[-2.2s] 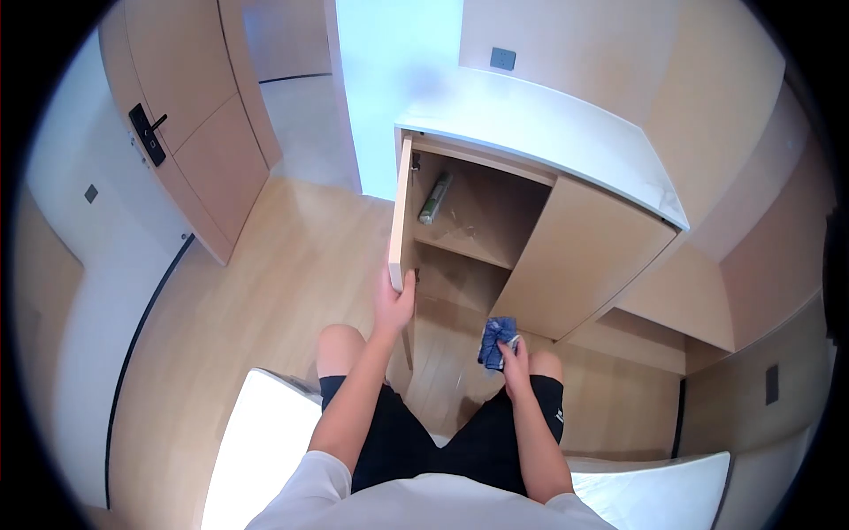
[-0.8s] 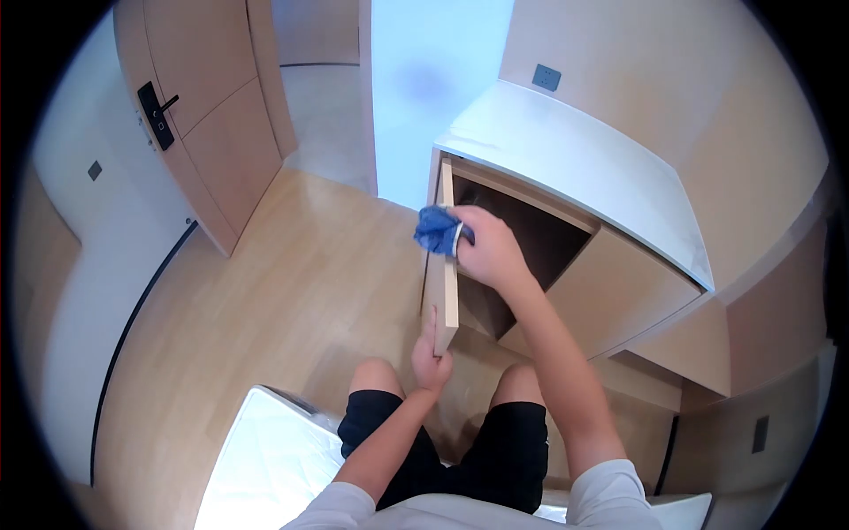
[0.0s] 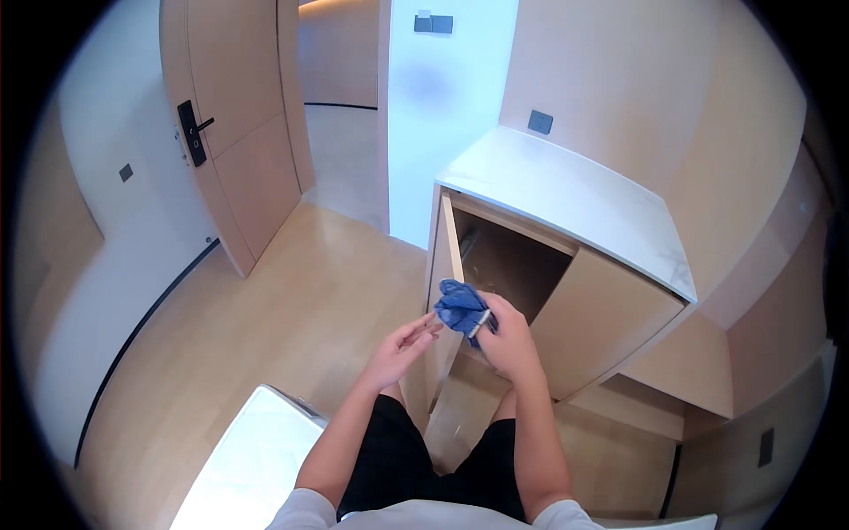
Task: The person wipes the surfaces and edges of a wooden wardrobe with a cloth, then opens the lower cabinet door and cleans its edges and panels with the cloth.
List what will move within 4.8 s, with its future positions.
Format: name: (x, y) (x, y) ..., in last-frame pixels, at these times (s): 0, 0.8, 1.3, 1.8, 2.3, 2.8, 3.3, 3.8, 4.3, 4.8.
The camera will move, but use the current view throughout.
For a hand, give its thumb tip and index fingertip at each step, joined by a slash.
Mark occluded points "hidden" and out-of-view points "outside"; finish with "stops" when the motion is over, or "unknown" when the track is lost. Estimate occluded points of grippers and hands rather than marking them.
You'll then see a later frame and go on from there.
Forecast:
blue cloth: (463, 310) (454, 400) (459, 315) (469, 292) (457, 337) (426, 319) (478, 307) (442, 262) (457, 290) (436, 284)
wooden cabinet door: (444, 274) (444, 274) (458, 277) (470, 268) (462, 283) (456, 267) (446, 267) (443, 261) (473, 256) (449, 281)
left hand: (430, 338)/(433, 313) (437, 408)/(434, 379) (441, 303)/(438, 297) (471, 308)/(456, 280) (456, 352)/(439, 327) (422, 324)/(403, 298) (410, 294)/(401, 276) (409, 319)/(406, 288) (459, 321)/(444, 286) (406, 328)/(408, 296)
right hand: (476, 318)/(475, 292) (489, 396)/(479, 362) (482, 306)/(489, 302) (468, 306)/(483, 279) (461, 350)/(468, 328) (408, 344)/(430, 308) (492, 293)/(476, 285) (437, 242)/(443, 225) (453, 262)/(439, 259) (441, 257)/(439, 246)

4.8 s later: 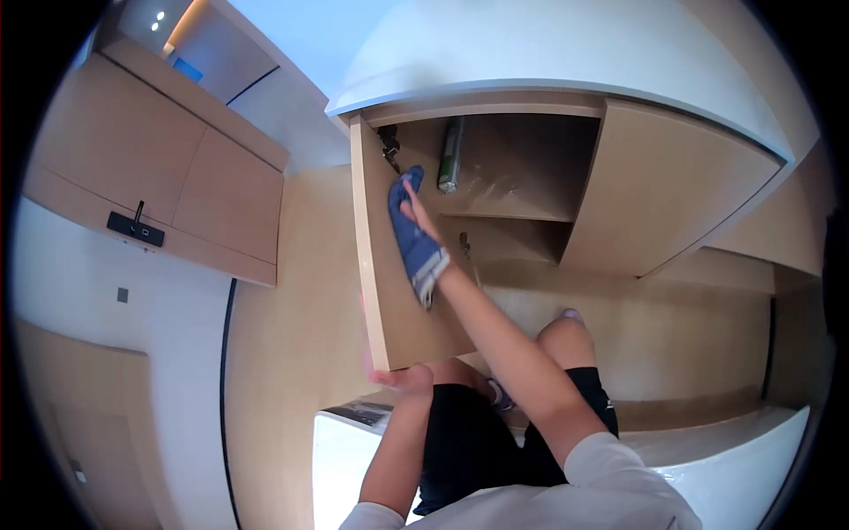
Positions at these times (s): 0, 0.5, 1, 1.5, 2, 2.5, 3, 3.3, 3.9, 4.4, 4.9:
blue cloth: (417, 238) (463, 302) (404, 293) (449, 231) (458, 332) (497, 342) (518, 332) (511, 333) (333, 275) (360, 228) (392, 189)
wooden cabinet door: (401, 265) (400, 266) (392, 256) (370, 250) (379, 260) (408, 267) (434, 277) (441, 263) (440, 257) (439, 238) (435, 239)
left hand: (365, 376)/(367, 301) (366, 369)/(379, 309) (362, 345)/(363, 314) (339, 379)/(363, 316) (358, 350)/(365, 317) (460, 328)/(421, 282) (524, 362)/(488, 305) (494, 344)/(496, 320) (301, 261)/(295, 242) (327, 219)/(325, 202) (378, 164)/(346, 172)
right hand: (401, 202)/(397, 184) (447, 271)/(439, 267) (393, 276)/(388, 239) (431, 204)/(416, 204) (447, 305)/(439, 297) (497, 318)/(488, 293) (516, 350)/(537, 307) (518, 344)/(536, 302) (498, 279)/(500, 249) (489, 291)/(499, 247) (476, 308)/(491, 259)

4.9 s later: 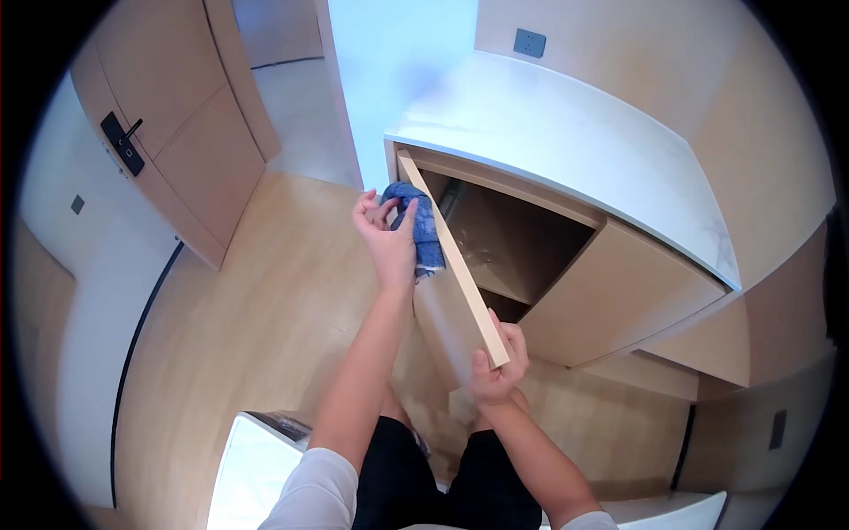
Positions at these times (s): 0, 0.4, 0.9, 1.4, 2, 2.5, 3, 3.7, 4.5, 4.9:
blue cloth: (417, 228) (413, 215) (436, 263) (489, 314) (475, 272) (506, 365) (504, 349) (433, 391) (429, 379) (437, 387)
wooden cabinet door: (447, 285) (446, 281) (450, 283) (443, 268) (464, 292) (452, 283) (456, 310) (430, 312) (423, 323) (429, 325)
left hand: (415, 202)/(381, 196) (410, 185)/(383, 172) (439, 244)/(417, 199) (506, 323)/(508, 288) (490, 242)/(480, 235) (525, 366)/(520, 357) (497, 384)/(481, 341) (467, 355)/(465, 362) (494, 306)/(455, 329) (498, 306)/(469, 330)
right hand: (474, 350)/(491, 315) (469, 350)/(488, 315) (471, 349)/(490, 316) (516, 362)/(496, 330) (523, 351)/(504, 335) (497, 390)/(501, 368) (523, 324)/(527, 305) (435, 342)/(440, 324) (412, 405)/(442, 359) (441, 404)/(443, 365)

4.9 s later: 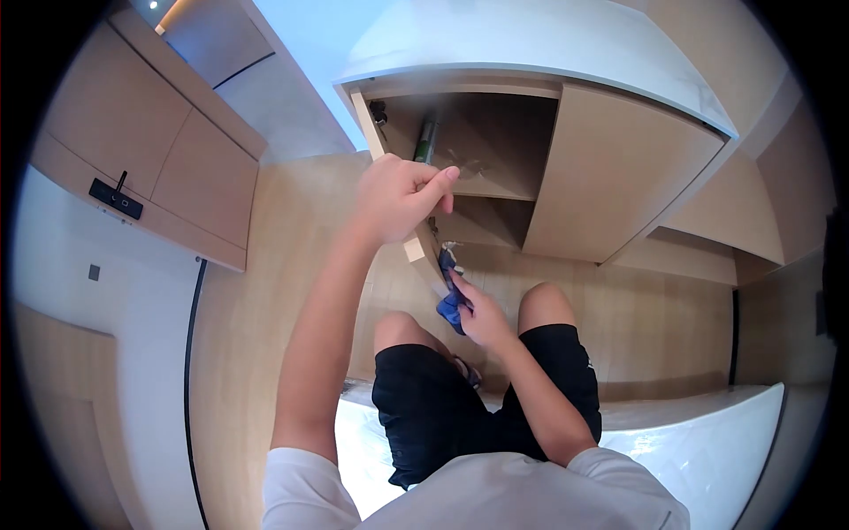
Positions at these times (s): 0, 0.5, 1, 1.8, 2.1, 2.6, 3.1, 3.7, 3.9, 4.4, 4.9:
blue cloth: (452, 294) (495, 240) (507, 240) (504, 245) (504, 250) (533, 179) (660, 371) (648, 392) (650, 393) (647, 387) (659, 389)
wooden cabinet door: (407, 219) (435, 193) (445, 189) (466, 178) (468, 175) (471, 185) (468, 186) (506, 171) (523, 164) (519, 140) (519, 172)
wooden cabinet door: (613, 175) (613, 175) (613, 175) (613, 175) (613, 175) (613, 175) (613, 175) (613, 175) (613, 175) (613, 175) (626, 202)
left hand: (455, 174)/(441, 209) (510, 137)/(495, 161) (513, 126)/(508, 152) (531, 109)/(525, 138) (526, 104)/(522, 131) (522, 104)/(518, 129) (516, 160)/(524, 127) (593, 139)/(614, 118) (609, 133)/(629, 108) (620, 131)/(623, 95) (658, 164)/(647, 146)
right hand: (461, 311)/(452, 270) (515, 213)/(514, 191) (499, 259)/(519, 221) (507, 250)/(519, 239) (507, 257)/(519, 249) (528, 186)/(540, 184) (658, 374)/(662, 369) (650, 405)/(654, 401) (648, 407)/(653, 404) (643, 405)/(648, 404) (655, 405)/(655, 401)

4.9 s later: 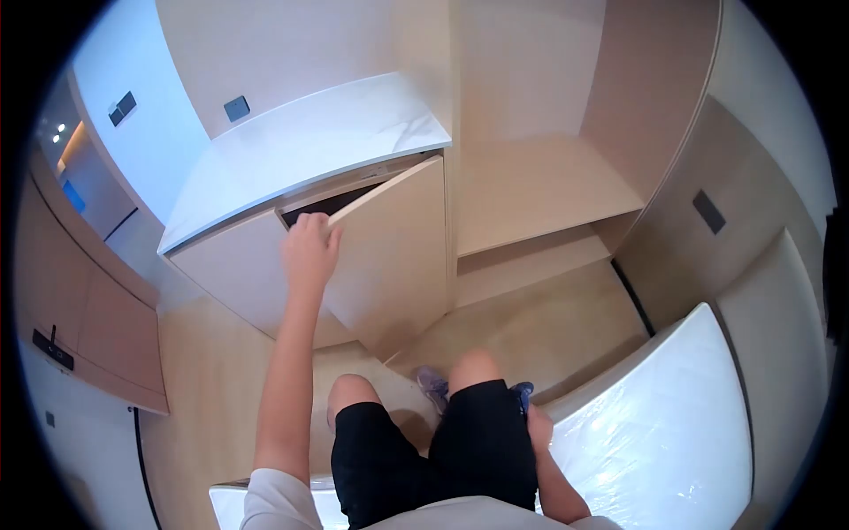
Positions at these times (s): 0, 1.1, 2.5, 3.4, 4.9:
blue cloth: (523, 396) (399, 221) (426, 225) (419, 244) (406, 230)
wooden cabinet door: (387, 258) (441, 266) (451, 277) stops
left hand: (340, 227)/(325, 219) (431, 323)/(410, 284) (454, 338)/(422, 286) (441, 346)/(420, 299) (440, 334)/(417, 285)
right hand: (526, 412)/(526, 408) (422, 239)/(407, 222) (422, 202)/(415, 187) (425, 231)/(415, 226) (427, 250)/(410, 232)

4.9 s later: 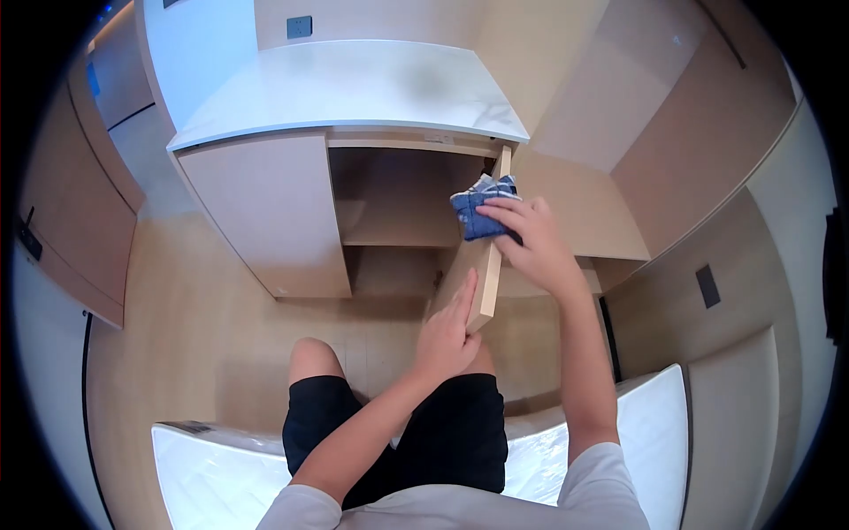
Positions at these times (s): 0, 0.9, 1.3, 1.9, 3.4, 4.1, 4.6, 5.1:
blue cloth: (484, 209) (475, 217) (474, 306) (475, 297) (476, 314) (478, 251) (460, 243) (486, 182)
wooden cabinet door: (475, 265) (472, 266) (493, 241) (497, 231) (501, 234) (503, 225) (499, 231) (496, 231)
left hand: (474, 325)/(471, 269) (463, 325)/(459, 270) (496, 330)/(494, 300) (263, 504)/(270, 513) (450, 367)/(446, 314) (477, 245)/(467, 227) (458, 253)/(453, 239) (490, 173)/(490, 166)
right hand: (500, 237)/(488, 214) (493, 201)/(482, 218) (487, 318)/(480, 324) (486, 313)/(480, 321) (448, 310)/(449, 304) (460, 301)/(506, 251) (475, 295)/(492, 263) (466, 291)/(480, 265)

